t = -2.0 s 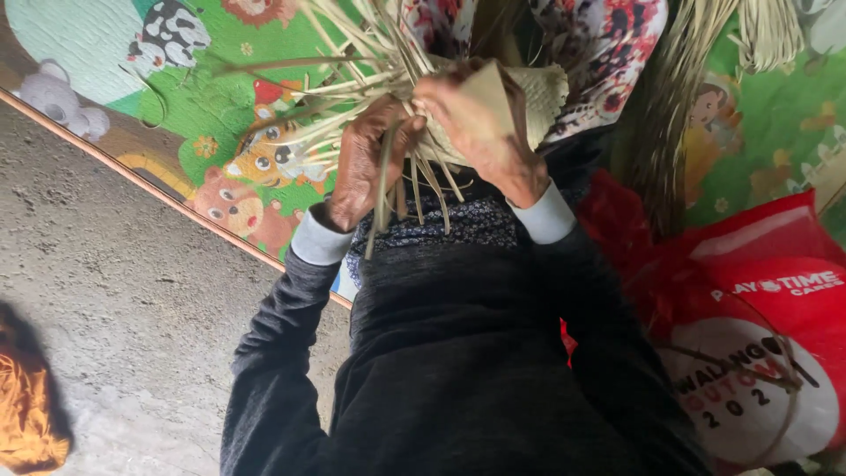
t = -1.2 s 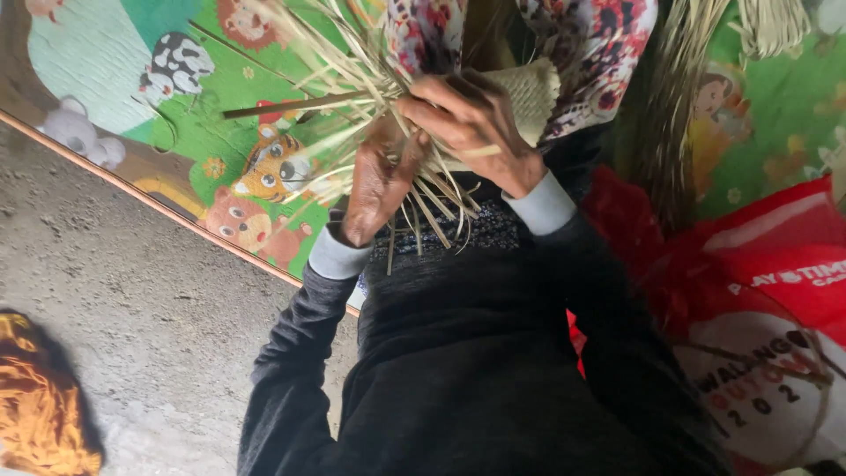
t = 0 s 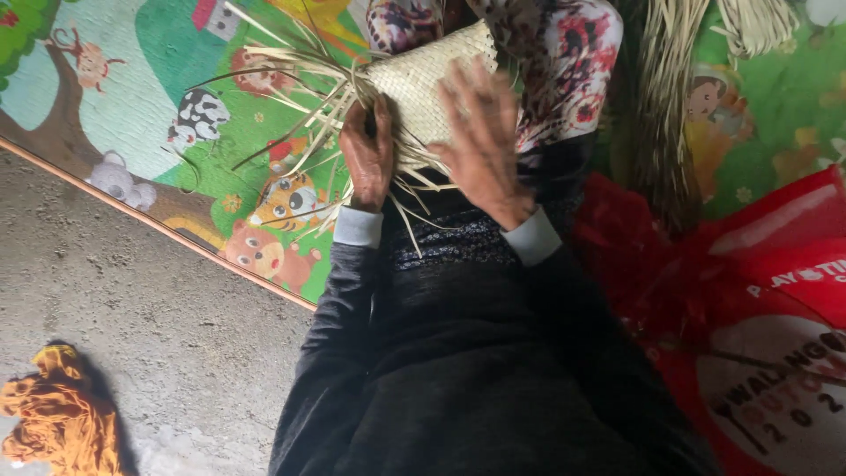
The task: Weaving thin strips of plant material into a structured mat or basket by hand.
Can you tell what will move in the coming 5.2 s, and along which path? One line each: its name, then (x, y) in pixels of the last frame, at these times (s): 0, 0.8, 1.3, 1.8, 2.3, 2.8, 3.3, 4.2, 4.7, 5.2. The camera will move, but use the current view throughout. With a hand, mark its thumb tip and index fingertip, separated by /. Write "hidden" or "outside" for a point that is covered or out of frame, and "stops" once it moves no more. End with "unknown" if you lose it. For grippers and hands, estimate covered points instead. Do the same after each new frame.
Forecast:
partly woven straw basket: (426, 90) (426, 88) (429, 104) (400, 93) (409, 150) (413, 149) (425, 150) (438, 142) stops
left hand: (384, 101)/(386, 109) (380, 105)/(379, 102) (378, 105)/(379, 114) (329, 72)/(327, 95) (369, 116)/(368, 116) (372, 131)/(365, 122) (362, 133)/(374, 130) (385, 130)/(372, 119) (383, 131)/(383, 138) (360, 135)/(359, 128)
right hand: (427, 136)/(442, 78) (371, 139)/(381, 73) (394, 118)/(383, 92) (565, 90)/(522, 69) (402, 119)/(387, 98) (389, 118)/(366, 103) (380, 133)/(377, 131) (403, 128)/(378, 113) (384, 125)/(396, 120) (362, 165)/(343, 132)

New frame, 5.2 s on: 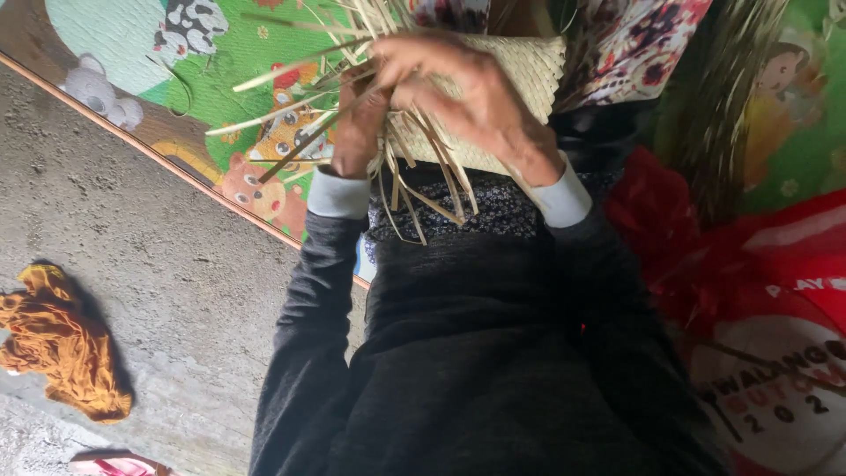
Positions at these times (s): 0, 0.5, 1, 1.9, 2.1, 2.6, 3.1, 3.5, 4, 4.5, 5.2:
partly woven straw basket: (473, 100) (472, 101) (480, 106) (481, 113) (482, 111) (507, 50) (499, 63) (501, 73) (500, 81) (496, 78) (494, 84)
left hand: (386, 75)/(385, 67) (385, 85)/(390, 77) (401, 92)/(409, 82) (404, 102)/(410, 103) (394, 101)/(413, 85) (424, 99)/(423, 73) (416, 100)/(419, 87) (425, 104)/(428, 101) (423, 98)/(422, 81) (429, 102)/(419, 75) (428, 108)/(413, 102)
right hand: (392, 110)/(376, 68) (436, 80)/(406, 47) (404, 73)/(404, 56) (409, 76)/(408, 80) (416, 98)/(407, 96) (412, 68)/(424, 63) (425, 83)/(422, 80) (421, 74)/(425, 58) (433, 84)/(430, 80) (422, 72)/(424, 65) (435, 84)/(406, 65)

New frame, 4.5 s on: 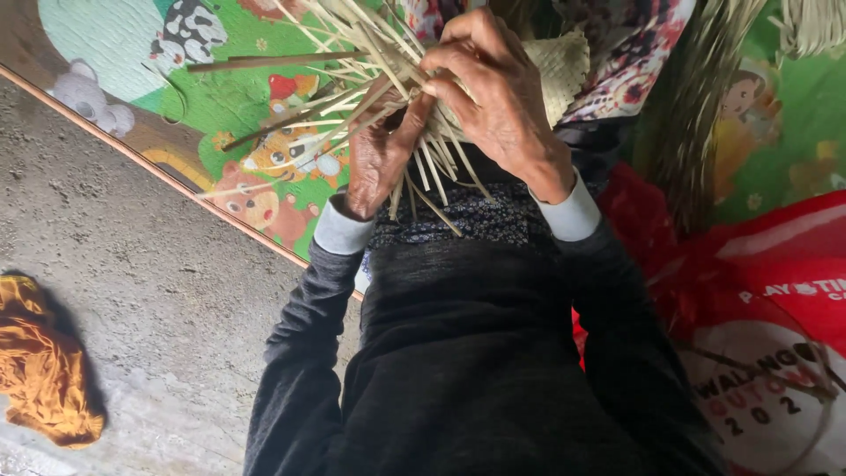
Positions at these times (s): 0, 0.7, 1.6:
partly woven straw basket: (500, 85) (497, 91) (509, 106)
left hand: (431, 106)/(423, 79) (429, 111)/(414, 105) (422, 111)/(425, 95)
right hand: (428, 76)/(432, 69) (439, 88)/(412, 68) (411, 221)/(407, 218)

